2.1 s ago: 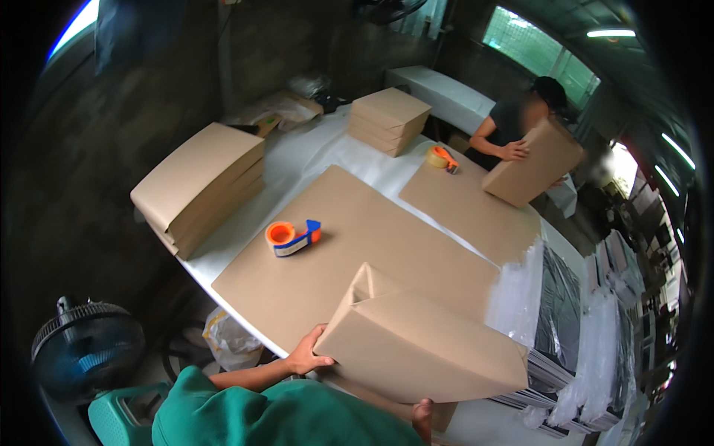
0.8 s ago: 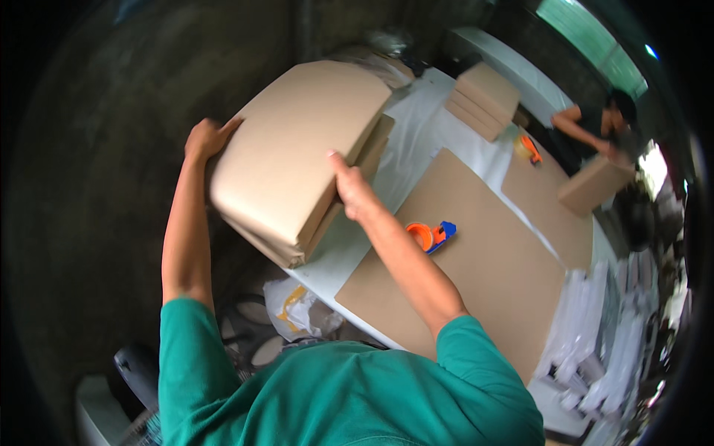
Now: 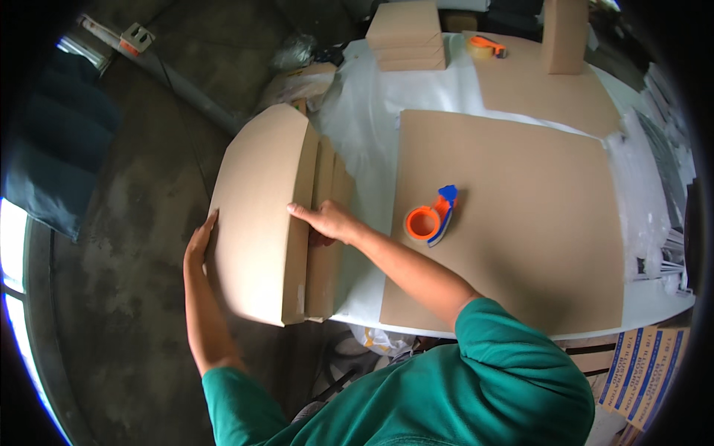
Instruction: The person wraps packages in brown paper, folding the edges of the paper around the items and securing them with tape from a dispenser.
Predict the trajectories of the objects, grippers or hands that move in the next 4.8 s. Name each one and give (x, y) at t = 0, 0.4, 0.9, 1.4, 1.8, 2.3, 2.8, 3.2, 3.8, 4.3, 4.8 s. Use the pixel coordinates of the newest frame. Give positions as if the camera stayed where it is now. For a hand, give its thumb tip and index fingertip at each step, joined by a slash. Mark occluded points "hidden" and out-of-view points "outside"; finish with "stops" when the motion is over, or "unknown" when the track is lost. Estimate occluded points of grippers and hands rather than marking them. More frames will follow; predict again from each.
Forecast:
brown paper-wrapped package: (263, 214) (317, 230) (547, 91) (570, 222) (562, 236) (560, 228) (559, 230) (554, 226) (563, 229) stops
left hand: (215, 214)/(218, 227) (245, 206)/(255, 201) (397, 88)/(387, 77) (534, 232)/(541, 209) (527, 274)/(546, 257) (573, 274)/(589, 254) (579, 271)/(593, 254) (581, 273)/(596, 256) (576, 275)/(594, 258) (565, 293)/(564, 280) (571, 263)/(558, 270)
right hand: (291, 210)/(311, 232) (363, 193)/(353, 189) (623, 183)/(606, 111) (607, 195)/(602, 177) (592, 238)/(591, 220) (579, 275)/(598, 241) (585, 298)/(589, 291) (589, 288)/(600, 282) (590, 310)/(582, 325) (587, 264)/(578, 276) (566, 288)/(587, 273)

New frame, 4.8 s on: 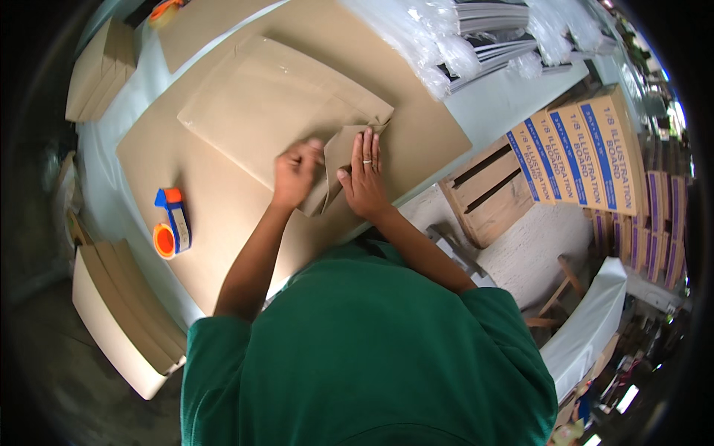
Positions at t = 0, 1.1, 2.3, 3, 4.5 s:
brown paper-wrapped package: (284, 117) (287, 133) (278, 116) (283, 112) (286, 119)
orange and blue tape dispenser: (171, 225) (353, 95) (344, 120) (262, 218) (194, 212)
left hand: (317, 147)/(311, 163) (353, 97)/(343, 60) (351, 124)/(342, 99) (274, 217)/(274, 175) (204, 230)/(181, 197)
right hand: (340, 171)/(360, 136) (322, 161)/(342, 131) (324, 161)/(351, 134) (324, 160)/(338, 126) (303, 172)/(301, 143)

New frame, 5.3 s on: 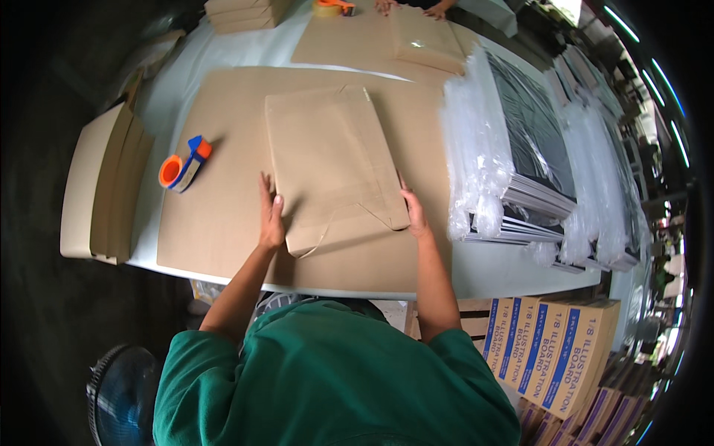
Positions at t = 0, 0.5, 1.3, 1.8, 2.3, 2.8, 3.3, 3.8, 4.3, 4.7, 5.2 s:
brown paper-wrapped package: (335, 167) (292, 199) (369, 182) (355, 163) (340, 144) (314, 134) (335, 125) (390, 183) (123, 98) (52, 196) (53, 194)
left hand: (280, 196)/(260, 174) (163, 208)/(207, 157) (142, 169)/(174, 143) (159, 98)/(197, 78) (190, 94)/(212, 71) (264, 209)/(266, 192) (271, 202)/(270, 183) (285, 220)/(283, 196) (107, 210)/(125, 200) (36, 210)/(51, 223) (45, 218)/(46, 237)
right hand: (406, 187)/(396, 171) (503, 249)/(436, 162) (433, 111)/(437, 73) (425, 50)/(424, 36) (414, 112)/(405, 83) (375, 202)/(384, 176) (384, 202)/(390, 184) (411, 258)/(411, 243) (228, 176)/(244, 150) (75, 192)/(88, 184) (77, 214)/(105, 219)

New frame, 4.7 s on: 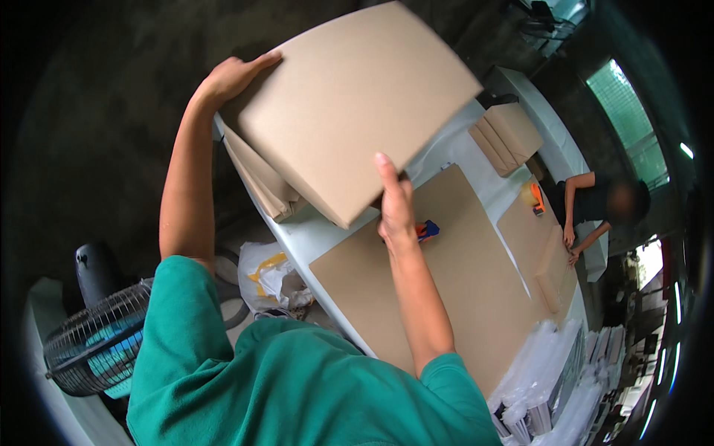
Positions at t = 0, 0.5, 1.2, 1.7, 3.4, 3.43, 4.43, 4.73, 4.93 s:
brown paper-wrapped package: (351, 111) (408, 112) (388, 114) (398, 119) (520, 279) stops
left hand: (276, 58)/(253, 84) (243, 65)/(214, 75) (228, 116)/(245, 109) (231, 122)/(251, 113) (386, 256)/(381, 230) (385, 258)/(382, 235) (381, 257)/(373, 233) stops
right hand: (378, 158)/(369, 155) (320, 149)/(324, 186) (421, 103)/(406, 101) (417, 106)/(405, 104) (461, 398)/(472, 406) (464, 401)/(473, 410) (461, 413)/(464, 414) (464, 414)/(470, 417) (508, 428)/(513, 438)

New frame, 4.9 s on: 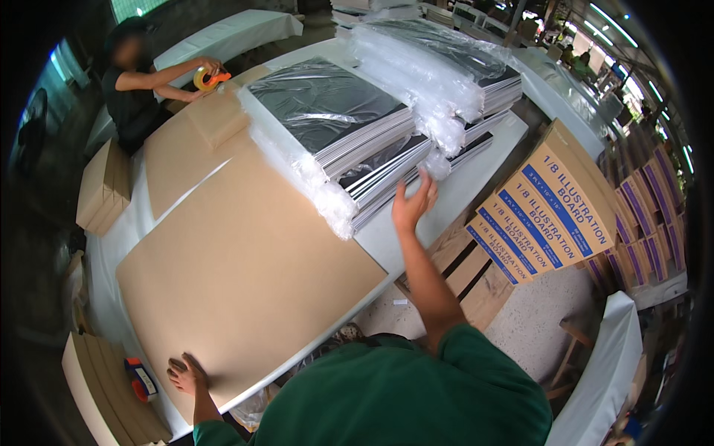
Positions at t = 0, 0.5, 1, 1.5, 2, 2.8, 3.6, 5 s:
bundle of plastic-sleeved black boards: (321, 109) (324, 107) (322, 111) (322, 112) (311, 122) (290, 194) (196, 320) (181, 297)
right hand: (398, 183)/(420, 170) (398, 140)/(419, 127) (400, 140)/(416, 130) (399, 141)/(404, 135) (403, 142)/(400, 132) (331, 226)/(341, 211) (233, 329)/(218, 305) (148, 322)/(107, 264)

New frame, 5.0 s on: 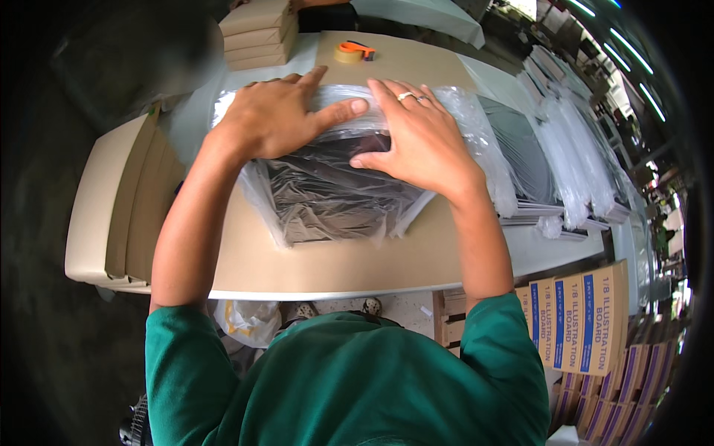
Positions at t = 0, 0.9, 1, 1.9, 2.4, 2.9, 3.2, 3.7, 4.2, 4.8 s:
bundle of plastic-sleeved black boards: (340, 167) (331, 157) (346, 160) (356, 156) (347, 146) (325, 153) (313, 191) (349, 143) (349, 179) (348, 175)
left hand: (357, 110)/(309, 67) (350, 48)/(299, 14) (359, 94)/(308, 86) (274, 63)/(284, 67) (218, 143)/(226, 123) (241, 193)/(242, 178) (283, 237)/(283, 233) (302, 200)/(297, 198) (312, 198)/(303, 216) (308, 191)/(305, 211)
right hand: (360, 157)/(378, 78) (341, 155)/(364, 82) (342, 158)/(364, 85) (391, 141)/(403, 78) (410, 132)/(405, 104) (388, 180)/(403, 141) (373, 230)/(382, 196) (391, 191)/(395, 210) (386, 191)/(390, 211) (383, 186)/(385, 204)

